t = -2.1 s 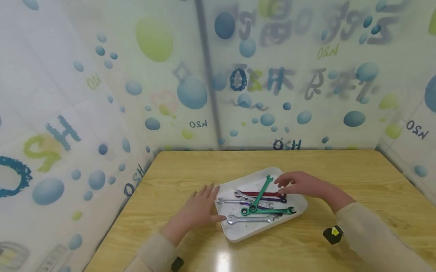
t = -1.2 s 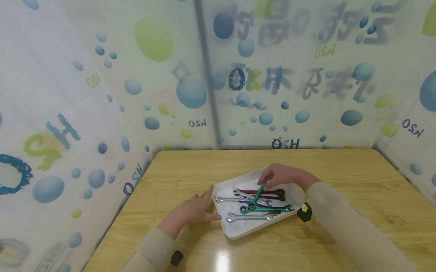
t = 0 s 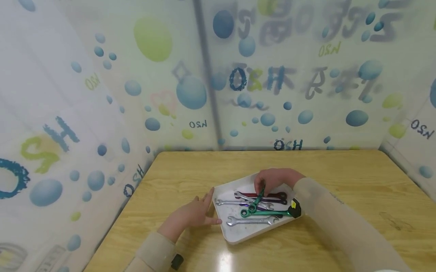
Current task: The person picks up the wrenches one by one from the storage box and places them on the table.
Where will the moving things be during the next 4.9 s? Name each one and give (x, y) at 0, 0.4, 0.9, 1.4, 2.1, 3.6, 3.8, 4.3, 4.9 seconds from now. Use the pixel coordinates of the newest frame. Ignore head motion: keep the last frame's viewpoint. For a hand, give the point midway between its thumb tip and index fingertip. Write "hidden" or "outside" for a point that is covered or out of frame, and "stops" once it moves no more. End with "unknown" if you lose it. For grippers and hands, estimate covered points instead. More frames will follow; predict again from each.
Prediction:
green ratchet wrench: (260, 197) (260, 197) (262, 198) (262, 190) (270, 180) (311, 189) (312, 189) (308, 185) (304, 180)
right hand: (257, 195) (258, 195) (261, 197) (259, 191) (265, 182) (305, 185) (305, 186) (302, 182) (299, 178)

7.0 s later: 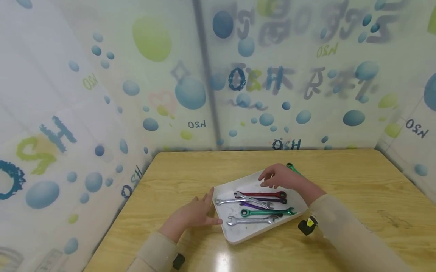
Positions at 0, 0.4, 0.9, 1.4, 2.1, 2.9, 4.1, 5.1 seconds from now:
small silver wrench: (234, 201) (234, 201) (234, 201) (234, 201) (234, 202) (236, 203) (244, 198) (267, 197)
right hand: (256, 183) (242, 189) (230, 194) (228, 200) (229, 205) (228, 204) (237, 199) (260, 197)

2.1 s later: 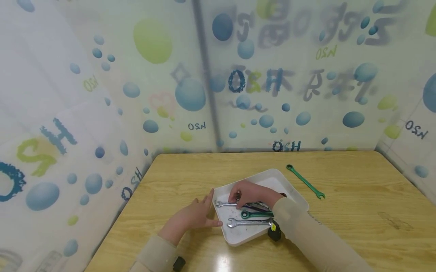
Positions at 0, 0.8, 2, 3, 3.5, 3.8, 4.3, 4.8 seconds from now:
small silver wrench: (234, 204) (236, 205) (244, 200) (267, 199) (279, 193) (287, 186) (300, 180) (311, 178)
right hand: (229, 206) (228, 206) (237, 200) (260, 198) (273, 193) (280, 187) (293, 180) (304, 177)

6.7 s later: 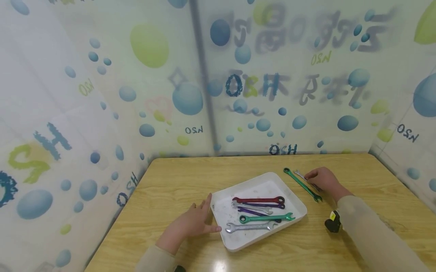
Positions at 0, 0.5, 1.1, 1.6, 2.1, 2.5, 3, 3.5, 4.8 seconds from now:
right hand: (304, 180) (306, 179) (301, 181) (285, 185) (267, 192) (254, 199) (248, 203) (247, 208) (248, 214)

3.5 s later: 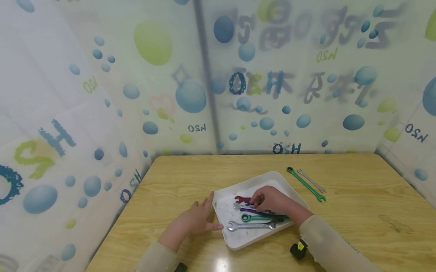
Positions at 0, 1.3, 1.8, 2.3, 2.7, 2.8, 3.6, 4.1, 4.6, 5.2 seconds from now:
medium silver wrench: (253, 208) (254, 213) (256, 209) (262, 201) (268, 197) (274, 195) (310, 179) (320, 178) stops
right hand: (249, 207) (250, 213) (250, 211) (256, 202) (265, 198) (269, 196) (305, 179) (315, 177) stops

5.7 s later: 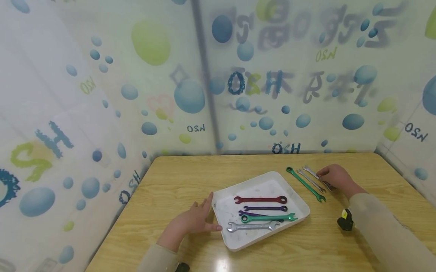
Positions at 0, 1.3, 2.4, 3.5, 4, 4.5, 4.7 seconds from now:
green ratchet wrench: (269, 218) (269, 218) (269, 218) (268, 218) (269, 217) (272, 213) (274, 210)
right hand: (316, 178) (304, 185) (271, 207) (264, 220) (264, 220) (267, 215) (268, 213)

